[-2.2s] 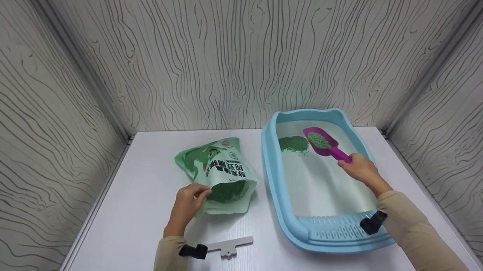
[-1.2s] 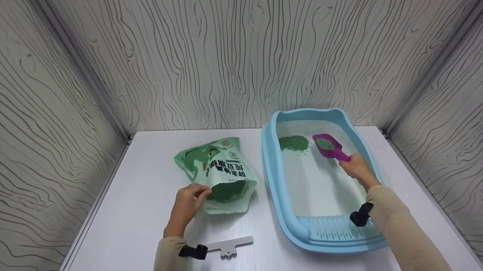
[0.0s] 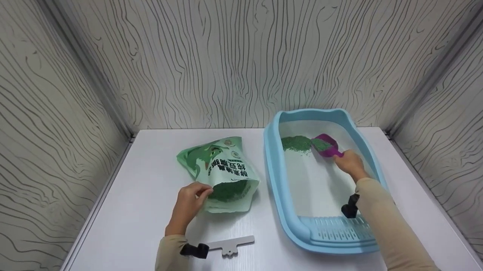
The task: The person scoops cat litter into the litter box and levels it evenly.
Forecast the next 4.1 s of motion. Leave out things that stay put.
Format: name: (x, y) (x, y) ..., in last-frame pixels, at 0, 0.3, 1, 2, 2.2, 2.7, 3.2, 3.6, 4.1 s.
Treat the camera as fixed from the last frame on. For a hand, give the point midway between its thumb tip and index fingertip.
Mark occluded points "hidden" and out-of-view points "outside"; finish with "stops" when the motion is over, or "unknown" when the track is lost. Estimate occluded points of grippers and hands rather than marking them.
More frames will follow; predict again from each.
purple plastic litter scoop: (328, 148) (329, 149) (335, 144) (346, 142) (341, 140) (339, 137) (336, 143) (334, 147) (327, 147)
right hand: (342, 166) (342, 167) (347, 162) (357, 162) (353, 160) (355, 158) (352, 165) (353, 164) (349, 164)

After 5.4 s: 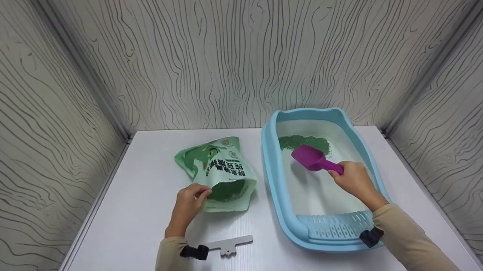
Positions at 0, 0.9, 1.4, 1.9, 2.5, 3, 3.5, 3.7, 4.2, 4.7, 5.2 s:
purple plastic litter scoop: (315, 160) (318, 168) (319, 169) (318, 170) (307, 171) (296, 176) (282, 187) (281, 189) (272, 198) (265, 202) (258, 207)
right hand: (339, 178) (345, 193) (346, 196) (346, 198) (337, 201) (327, 205) (315, 212) (314, 213) (304, 220) (296, 222) (286, 226)

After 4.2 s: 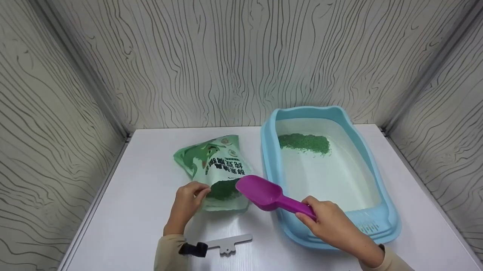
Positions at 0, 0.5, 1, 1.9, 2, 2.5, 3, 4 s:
purple plastic litter scoop: (271, 196) (264, 200) (258, 206) (256, 205) (253, 207) (245, 208) (233, 206) (230, 202)
right hand: (303, 219) (295, 221) (285, 225) (278, 227) (276, 228) (268, 226) (253, 225) (247, 223)

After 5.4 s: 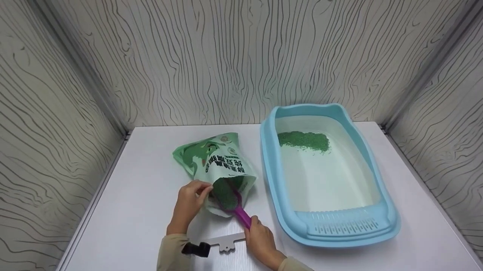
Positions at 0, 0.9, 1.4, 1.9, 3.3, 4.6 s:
purple plastic litter scoop: (232, 203) (236, 204) (237, 203) (239, 204) (242, 215) (245, 213)
right hand: (253, 231) (257, 233) (258, 232) (261, 235) (272, 245) (279, 242)

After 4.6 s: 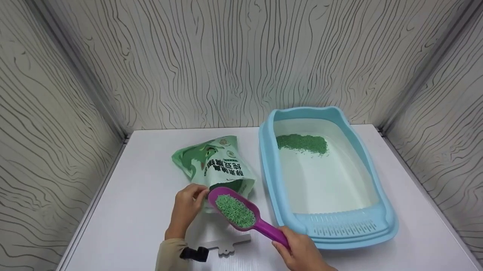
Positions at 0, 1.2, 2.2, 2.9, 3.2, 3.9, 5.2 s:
purple plastic litter scoop: (244, 216) (263, 196) (280, 185) (291, 177) (294, 175) (303, 170) (318, 161)
right hand: (278, 244) (294, 226) (310, 215) (320, 207) (322, 204) (331, 199) (345, 191)

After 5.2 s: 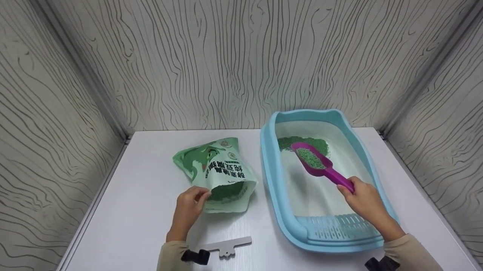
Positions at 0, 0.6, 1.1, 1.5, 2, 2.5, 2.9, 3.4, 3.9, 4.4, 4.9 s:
purple plastic litter scoop: (319, 164) (325, 162) (327, 159) (328, 160) (331, 162) (336, 164) (337, 164) (337, 165) (338, 164) (337, 163) (329, 160)
right hand: (347, 194) (352, 190) (354, 186) (354, 185) (356, 184) (360, 185) (360, 182) (357, 182) (356, 181) (353, 176) (345, 172)

